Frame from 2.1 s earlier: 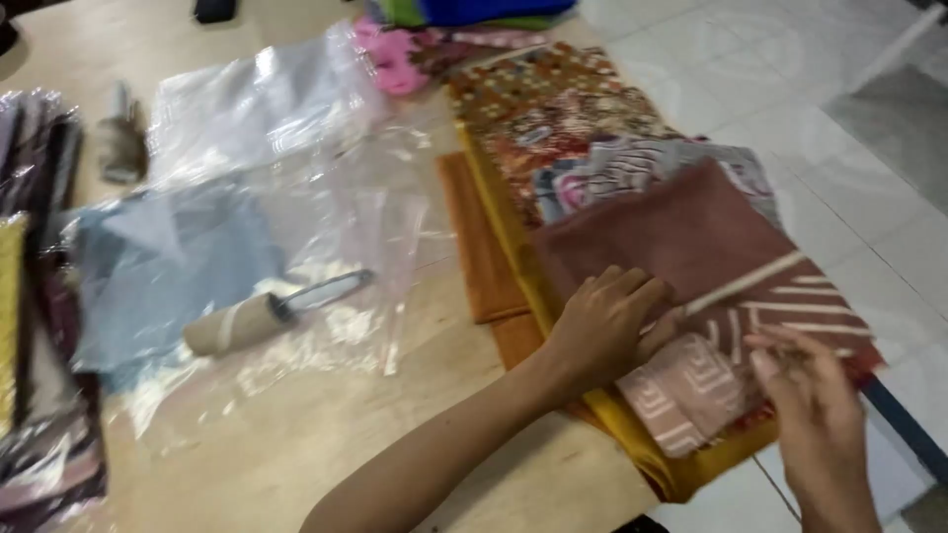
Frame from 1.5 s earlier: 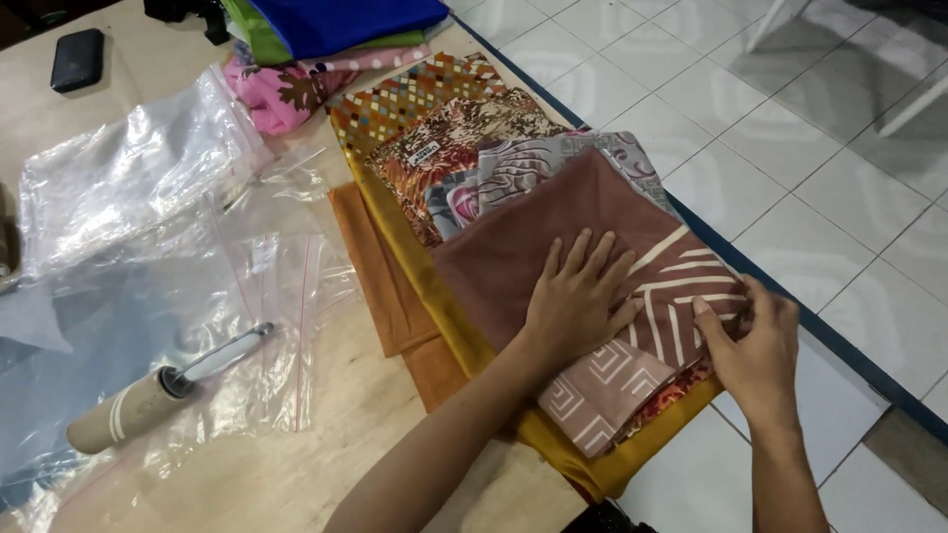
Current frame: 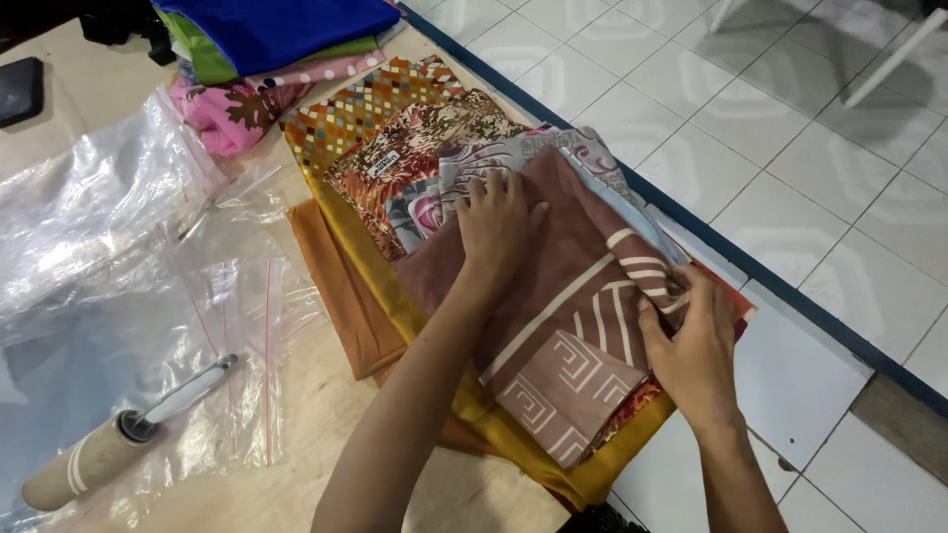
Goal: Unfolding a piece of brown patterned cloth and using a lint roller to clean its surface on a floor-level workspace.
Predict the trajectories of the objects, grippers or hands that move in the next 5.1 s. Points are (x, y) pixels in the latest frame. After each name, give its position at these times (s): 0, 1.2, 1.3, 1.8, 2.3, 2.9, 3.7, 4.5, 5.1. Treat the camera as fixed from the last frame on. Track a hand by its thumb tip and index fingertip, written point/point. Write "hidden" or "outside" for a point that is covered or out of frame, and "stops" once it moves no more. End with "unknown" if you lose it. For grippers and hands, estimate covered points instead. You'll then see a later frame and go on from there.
brown patterned cloth: (555, 303) (538, 311) (540, 314) (571, 302) (570, 302) (580, 286) (556, 294) (316, 415) outside
left hand: (545, 211)/(511, 183) (592, 241)/(570, 233) (588, 241)/(571, 235) (556, 179)/(551, 194) (537, 205)/(523, 178) (544, 173)/(547, 145) (489, 164)/(487, 122) (107, 333)/(74, 313) outside
right hand: (638, 305)/(671, 269) (598, 327)/(612, 294) (609, 334)/(622, 292) (691, 297)/(688, 307) (664, 295)/(692, 320) (689, 288)/(691, 276) (682, 296)/(680, 273) outside/(379, 494) outside

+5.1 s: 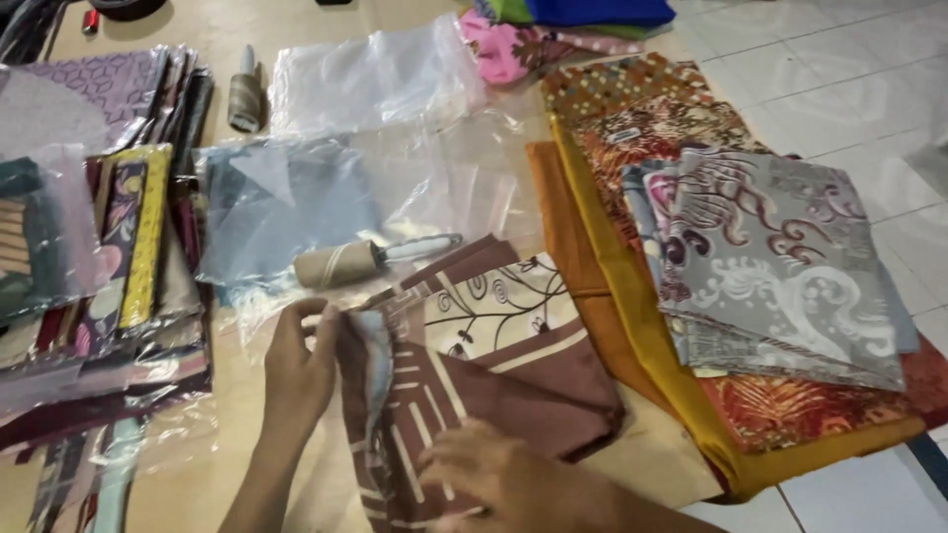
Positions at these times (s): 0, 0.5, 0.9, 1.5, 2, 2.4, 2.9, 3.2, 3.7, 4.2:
brown patterned cloth: (474, 382) (460, 392) (462, 378) (462, 378) (459, 363) (455, 360) (453, 363) (452, 359) (461, 364) (454, 360)
left hand: (332, 316)/(328, 309) (384, 353)/(340, 348) (351, 349)/(338, 344) (435, 337)/(429, 339) (448, 378)/(430, 330) (441, 452)/(441, 454) (436, 437)/(426, 466) (429, 451)/(421, 423) (354, 360)/(346, 342) (419, 391)/(415, 335)
right hand: (441, 526)/(428, 485) (540, 367)/(557, 321) (462, 453)/(449, 442) (540, 347)/(541, 323) (473, 453)/(456, 422) (462, 483)/(445, 411) (455, 522)/(443, 426) (456, 500)/(441, 429) (414, 486)/(417, 429) (409, 486)/(430, 399)

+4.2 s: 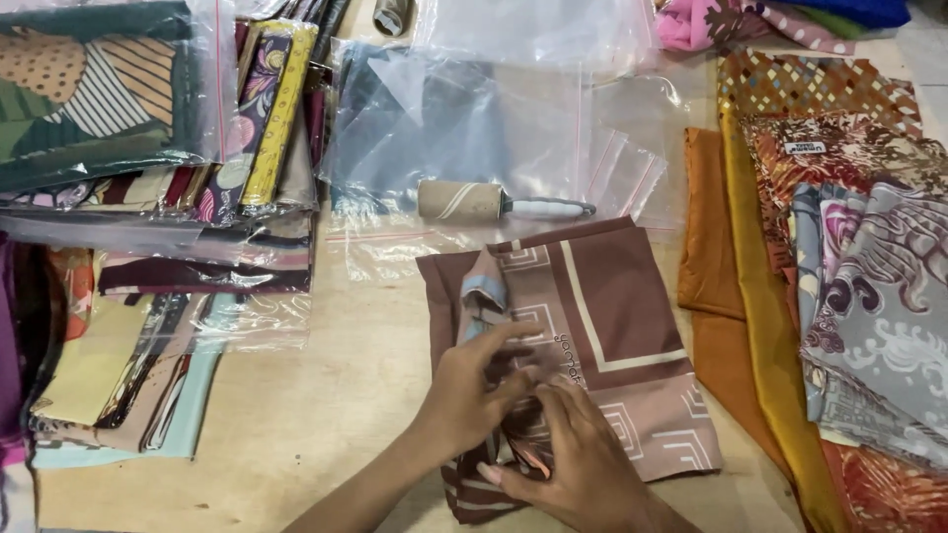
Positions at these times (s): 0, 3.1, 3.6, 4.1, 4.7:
brown patterned cloth: (570, 360) (675, 371) (611, 395) (570, 401) (670, 452)
left hand: (530, 383)/(542, 324) (276, 311)/(290, 280) outside outside (750, 426)/(770, 412)

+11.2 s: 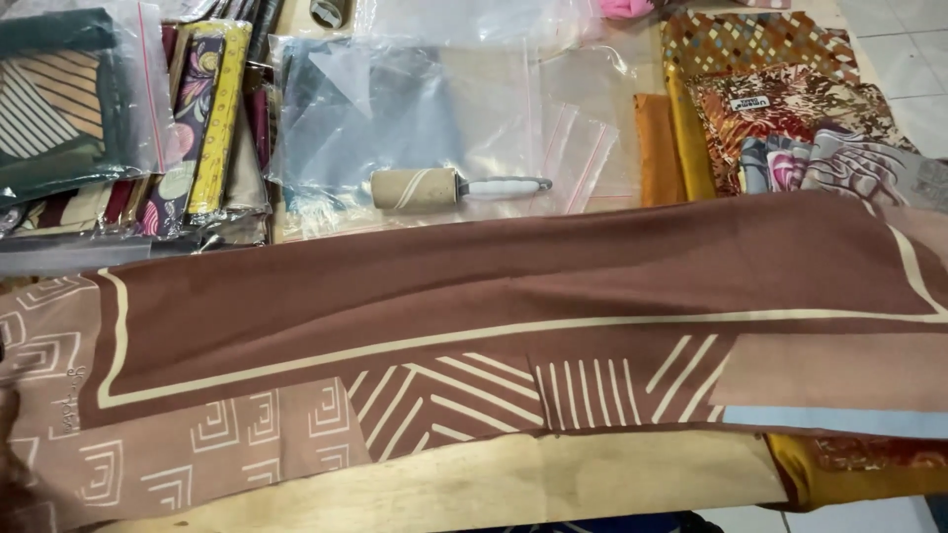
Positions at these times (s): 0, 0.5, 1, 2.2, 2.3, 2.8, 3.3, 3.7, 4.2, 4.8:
brown patterned cloth: hidden hidden (501, 369) (524, 376) (518, 374) (557, 381) (545, 387) (529, 385) stops

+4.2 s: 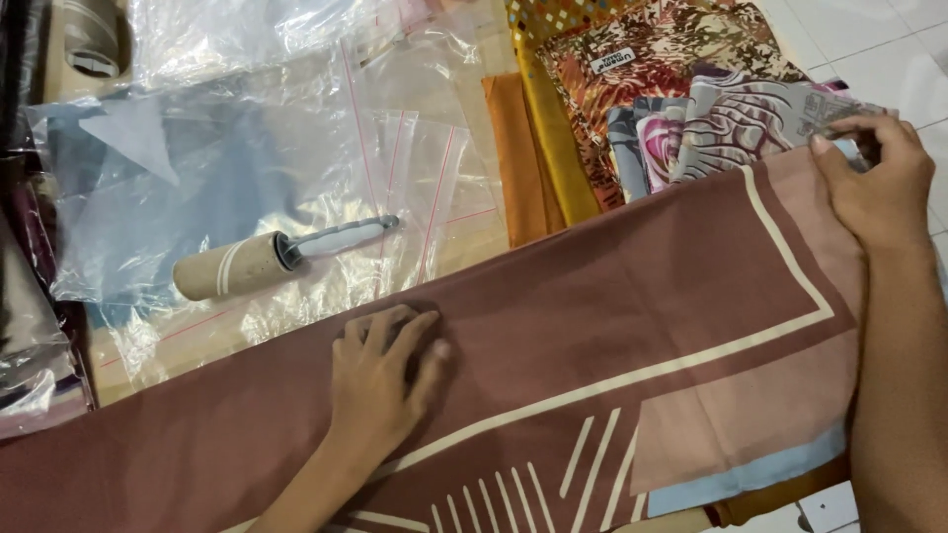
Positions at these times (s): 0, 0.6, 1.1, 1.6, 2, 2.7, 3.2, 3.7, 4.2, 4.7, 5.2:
brown patterned cloth: (452, 415) (449, 416) (450, 414) (450, 414) (447, 415) (445, 415) (445, 416) (443, 416) (414, 412) (358, 426) (358, 426)
left hand: (452, 361)/(432, 314) (420, 348)/(388, 291) (376, 323)/(346, 300) (383, 344)/(369, 327) (454, 404)/(434, 318) (458, 418)/(453, 365) (452, 394)/(431, 319) (440, 362)/(435, 333) outside unknown
right hand: (821, 148)/(837, 132) (822, 149)/(839, 136) (823, 149)/(839, 135) (824, 151)/(839, 138) (819, 150)/(834, 135) (821, 148)/(836, 134) (821, 148)/(838, 133) (822, 148)/(836, 132) (809, 137)/(817, 119) (591, 148)/(598, 112) (391, 232)/(370, 191)

